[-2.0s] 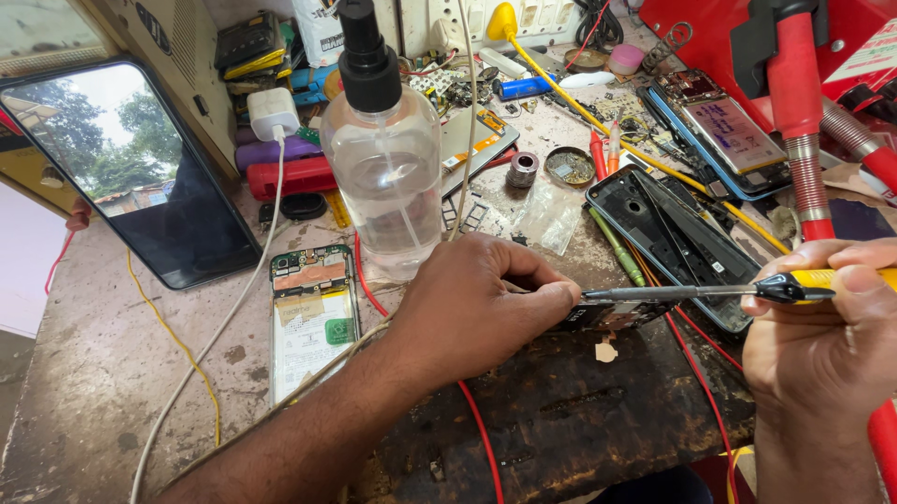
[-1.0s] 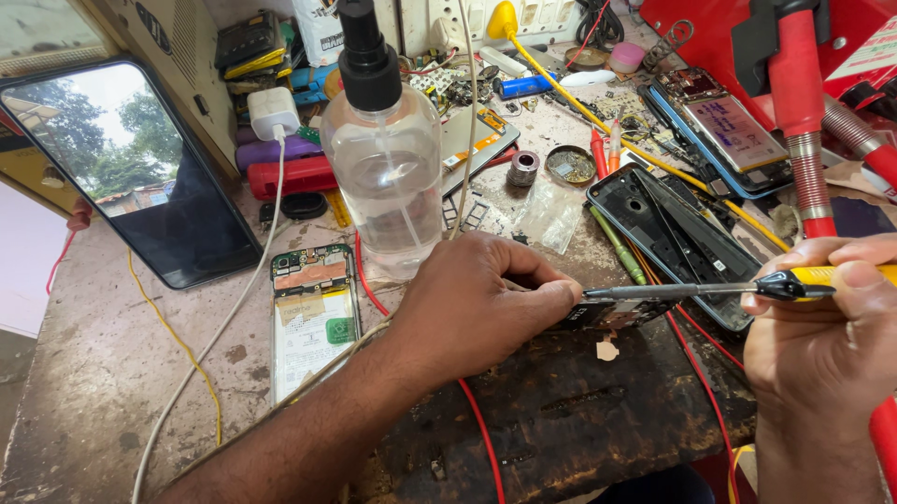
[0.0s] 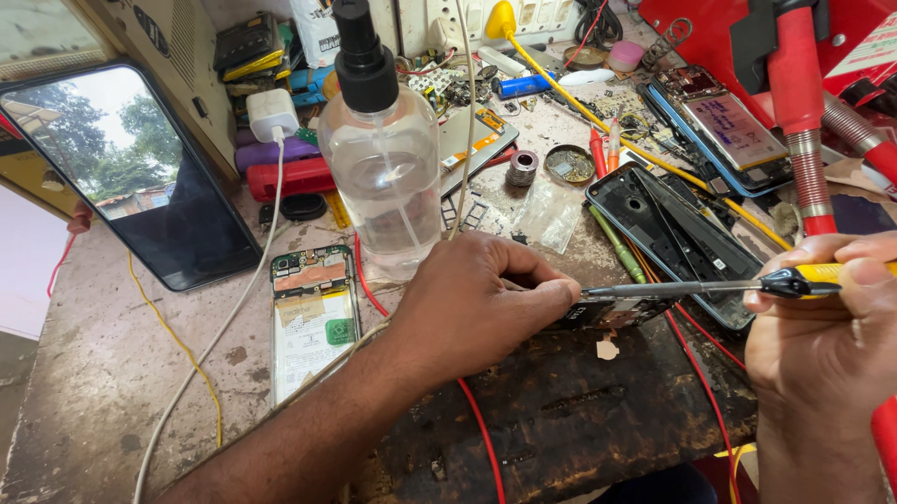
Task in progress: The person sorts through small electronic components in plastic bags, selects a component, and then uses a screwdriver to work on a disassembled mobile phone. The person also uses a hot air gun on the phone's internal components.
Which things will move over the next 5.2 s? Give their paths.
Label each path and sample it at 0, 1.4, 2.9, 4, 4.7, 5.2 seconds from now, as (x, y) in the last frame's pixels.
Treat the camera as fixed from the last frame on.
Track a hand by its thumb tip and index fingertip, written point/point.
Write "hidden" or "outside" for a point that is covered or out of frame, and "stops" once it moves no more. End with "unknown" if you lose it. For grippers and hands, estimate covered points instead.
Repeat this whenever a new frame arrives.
yellow soldering iron: (806, 281) (804, 282) (849, 266) outside (670, 285) (694, 294)
black disassembled phone: (600, 309) (600, 309) (596, 307) (581, 257) (558, 250) (565, 282)
left hand: (568, 292)/(555, 300) (569, 293)/(552, 299) (563, 290)/(556, 293) (547, 292)/(549, 266) (557, 303)/(552, 265) (563, 292)/(544, 254)
right hand: (847, 283)/(834, 287) (862, 284)/(841, 278) (879, 291)/(852, 273) (896, 287)/(829, 288) (529, 384)/(629, 308) (561, 362)/(662, 315)

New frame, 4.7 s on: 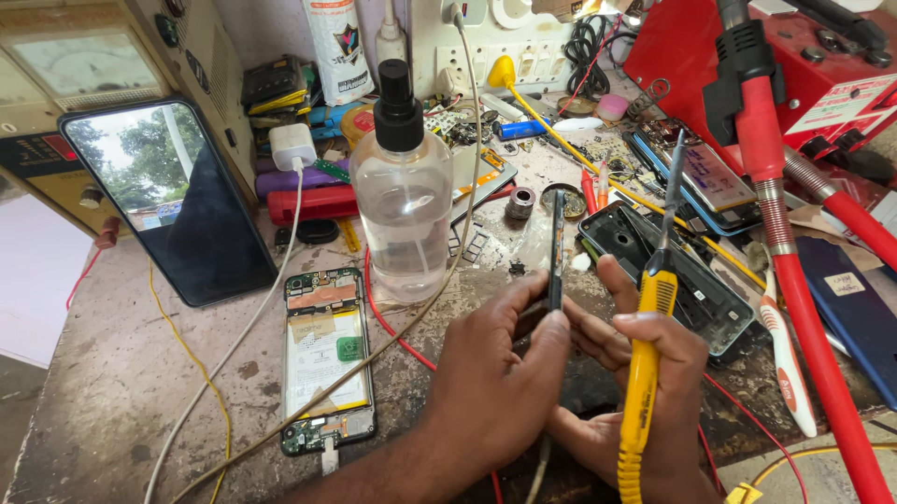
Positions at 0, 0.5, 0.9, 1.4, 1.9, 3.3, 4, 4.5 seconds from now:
yellow soldering iron: (656, 305) (677, 312) (704, 334) (685, 339) (726, 196) (592, 132) (761, 255) (760, 382)
black disassembled phone: (556, 273) (563, 302) (564, 335) (558, 373) (564, 389) (563, 389) (569, 389) (571, 389)
small solder wire spool: (520, 203) (520, 203) (520, 203) (520, 203) (520, 203) (534, 198) (548, 274) (548, 274)
left hand: (556, 321)/(551, 287) (561, 311)/(544, 278) (554, 349)/(532, 239) (549, 386)/(524, 326) (544, 403)/(521, 341) (545, 395)/(527, 343) stops
right hand: (531, 398)/(621, 326) (560, 376)/(650, 332) (594, 405)/(667, 353) (596, 435)/(668, 366) (705, 188)/(698, 180) (535, 205)/(566, 133) (766, 295)/(771, 252) (787, 379)/(768, 394)

